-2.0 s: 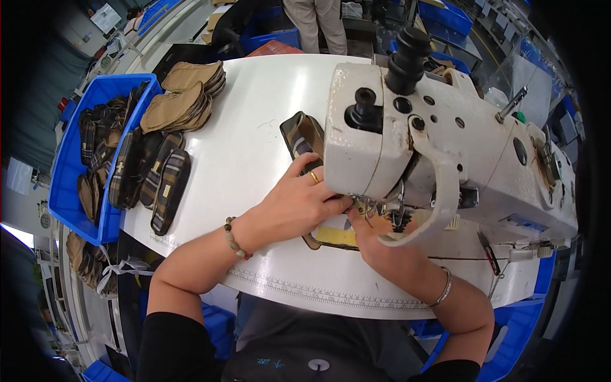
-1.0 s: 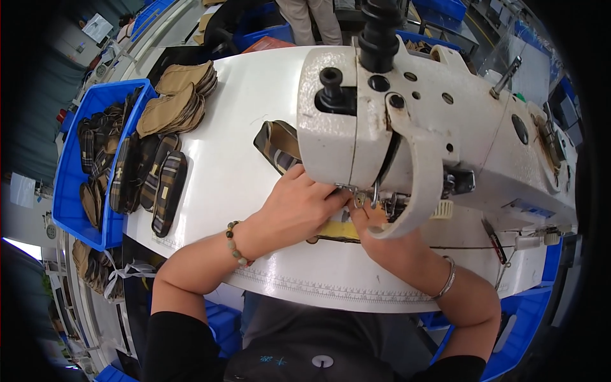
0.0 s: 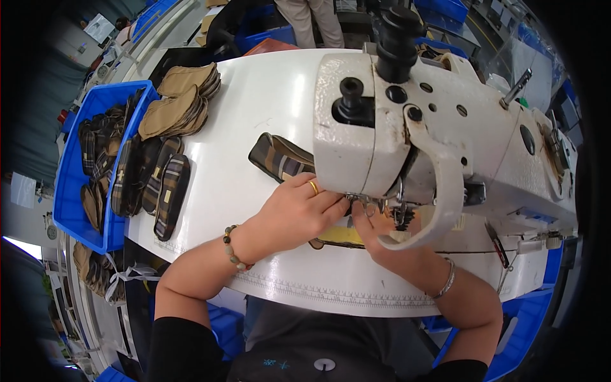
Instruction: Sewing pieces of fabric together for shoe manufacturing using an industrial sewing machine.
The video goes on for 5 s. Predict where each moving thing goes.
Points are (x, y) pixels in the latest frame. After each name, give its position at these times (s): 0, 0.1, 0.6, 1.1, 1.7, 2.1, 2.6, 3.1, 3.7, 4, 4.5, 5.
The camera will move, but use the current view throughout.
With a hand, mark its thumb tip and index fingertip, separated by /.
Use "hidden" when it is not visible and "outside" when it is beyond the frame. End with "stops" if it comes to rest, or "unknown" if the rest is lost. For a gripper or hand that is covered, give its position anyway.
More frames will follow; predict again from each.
plaid fabric pouch with tan backing: (294, 168) (293, 169) (293, 180) (290, 176) (282, 203) (420, 310) (492, 343) hidden hidden hidden hidden hidden
tan oval fabric piece: (168, 112) (168, 112) (168, 112) (168, 112) (168, 112) (168, 112) (168, 112) (158, 116) (253, 188) (242, 225) (294, 234) (294, 234)
plaid zippered fabric pouch shell: (172, 197) (172, 197) (172, 197) (172, 197) (172, 197) (172, 197) (172, 197) (172, 197) (172, 197) (172, 197) (181, 190) (201, 227)
left hand: (329, 212)/(341, 199) (328, 220)/(341, 207) (331, 219)/(343, 205) (328, 208)/(341, 196) (308, 238)/(325, 226) (313, 324)/(322, 309) (226, 210)/(227, 196) (181, 104)/(183, 100) (281, 185)/(274, 182) (245, 196)/(238, 191) (168, 184)/(164, 185) (181, 206)/(192, 207)
right hand: (368, 219)/(361, 208) (367, 229)/(362, 217) (368, 237)/(366, 234) (368, 240)/(356, 218) (364, 227)/(364, 211) (451, 326)/(452, 309) (510, 321)/(519, 311) (347, 268)/(347, 257) (338, 258)/(335, 240) (338, 264)/(335, 230) (329, 270)/(318, 222) (324, 266)/(320, 219)

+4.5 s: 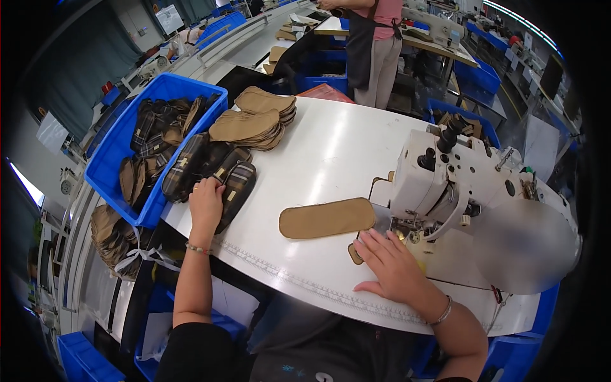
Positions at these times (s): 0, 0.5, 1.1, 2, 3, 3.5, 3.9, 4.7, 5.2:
plaid zippered fabric pouch shell: (234, 195) (265, 227) (339, 251) (344, 296) (341, 297) (348, 301) (331, 293) (343, 243) (339, 240)
left hand: (221, 187)/(217, 186) (248, 205)/(256, 209) (337, 238)/(333, 237) (352, 242)/(347, 263) (363, 274)/(356, 271) (357, 292)/(358, 284) (332, 265)/(334, 273) (395, 241)/(383, 234) (380, 242)/(377, 240)
right hand: (356, 288)/(358, 245) (353, 284)/(359, 244) (370, 280)/(376, 271) (356, 304)/(354, 300) (355, 289)/(360, 296) (364, 292)/(365, 298) (355, 297)/(365, 287) (360, 285)/(364, 266) (360, 282)/(362, 268)

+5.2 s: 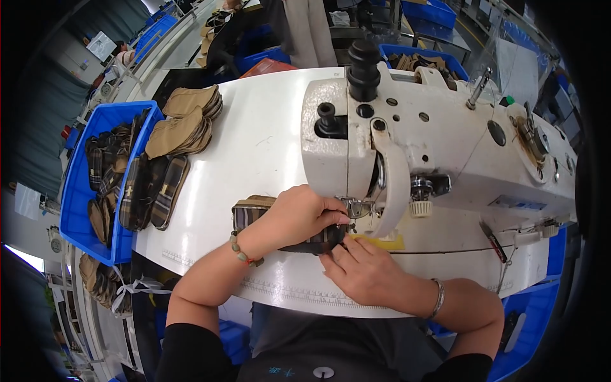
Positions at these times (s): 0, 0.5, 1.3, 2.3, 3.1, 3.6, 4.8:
tan oval fabric piece: (261, 201) (261, 201) (261, 199) (263, 197) (261, 203) (267, 183) (266, 181)
plaid zippered fabric pouch shell: (291, 232) (289, 228) (289, 232) (290, 229) (288, 232) (296, 208) (286, 205)
left hand: (344, 221)/(341, 218) (345, 215)/(343, 212) (344, 217)/(343, 212) (341, 218)/(345, 212) (335, 219)/(333, 211) (335, 182)/(342, 174) (338, 211)/(348, 199)
right hand: (331, 271)/(330, 255) (349, 247)/(347, 238) (354, 252)/(349, 241) (354, 257)/(348, 247) (356, 257)/(349, 242) (370, 236)/(357, 215) (358, 215)/(357, 211)

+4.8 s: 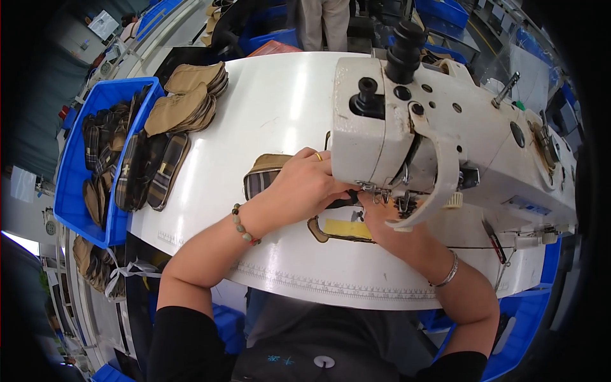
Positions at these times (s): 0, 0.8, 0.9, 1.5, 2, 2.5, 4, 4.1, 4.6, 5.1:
tan oval fabric piece: (271, 162) (273, 161) (273, 164) (272, 165) (265, 172) (260, 186) (323, 270) (324, 270) (325, 267) (334, 266)
plaid zippered fabric pouch shell: (291, 188) (292, 187) (292, 189) (290, 190) (292, 196) (297, 211) (320, 239) stops
left hand: (345, 198)/(356, 186) (349, 194)/(356, 185) (349, 196)/(356, 186) (346, 201)/(350, 189) (348, 194)/(348, 176) (351, 187)/(353, 166) (334, 216)/(347, 201) (335, 215)/(349, 199) (342, 220)/(349, 201) (347, 211)/(345, 199)
right hand: (364, 204)/(363, 200) (366, 201)/(368, 205) (366, 204)/(366, 204) (370, 216)/(362, 204) (362, 215)/(364, 210) (362, 215)/(362, 208) (338, 255)/(346, 236) (345, 250)/(348, 237) (348, 252)/(345, 239) (355, 247)/(353, 231)

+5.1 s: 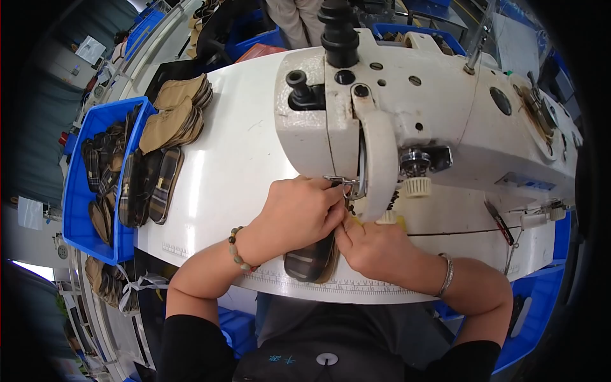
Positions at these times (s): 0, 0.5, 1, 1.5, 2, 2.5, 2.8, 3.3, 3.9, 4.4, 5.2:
tan oval fabric piece: (331, 263) (330, 261) (333, 266) (326, 272) (329, 271) (326, 262) (295, 194) (296, 200) (302, 195) (303, 180) (300, 186)
plaid zippered fabric pouch shell: (313, 239) (313, 228) (319, 228) (323, 225) (319, 226) (315, 206) (320, 208) (321, 212) (325, 210) (326, 190) (327, 189)
left hand: (339, 206)/(337, 194) (319, 195)/(298, 188) (322, 192)/(308, 194) (329, 239)/(337, 201) (334, 231)/(343, 198) (309, 258)/(332, 224) (315, 245)/(329, 222) (324, 257)/(328, 244) (324, 255)/(338, 239) (334, 232)/(339, 219) (336, 232)/(343, 220)
right hand: (352, 241)/(349, 226) (345, 244)/(340, 221) (350, 248)/(345, 229) (350, 253)/(347, 236) (348, 251)/(346, 234) (348, 248)/(340, 226) (348, 253)/(343, 235) (348, 270)/(344, 254) (350, 272)/(351, 266) (353, 249)/(346, 229) (350, 258)/(351, 245)

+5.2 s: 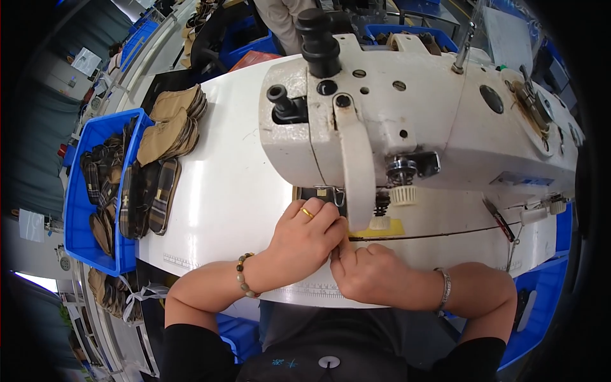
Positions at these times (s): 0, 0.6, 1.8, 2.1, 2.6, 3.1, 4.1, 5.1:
tan oval fabric piece: (295, 194) hidden (297, 150) (296, 154) (292, 159) (299, 157) (296, 137) (293, 133)
plaid zippered fabric pouch shell: (323, 195) (333, 200) (324, 192) (321, 188) (305, 173) (309, 170) (309, 149) (309, 145)
left hand: (333, 238)/(339, 225) (326, 217)/(333, 200) (330, 206)/(305, 195) (324, 210)/(312, 202) (336, 219)/(342, 201) (331, 214)/(337, 202) (335, 207)/(338, 197) (340, 197)/(340, 181)
right hand: (348, 263)/(349, 250) (352, 237)/(344, 220) (350, 211)/(361, 216) (353, 214)/(361, 215) (349, 213)/(359, 218) (352, 235)/(350, 223) (360, 224)/(353, 211) (358, 203)/(346, 188)

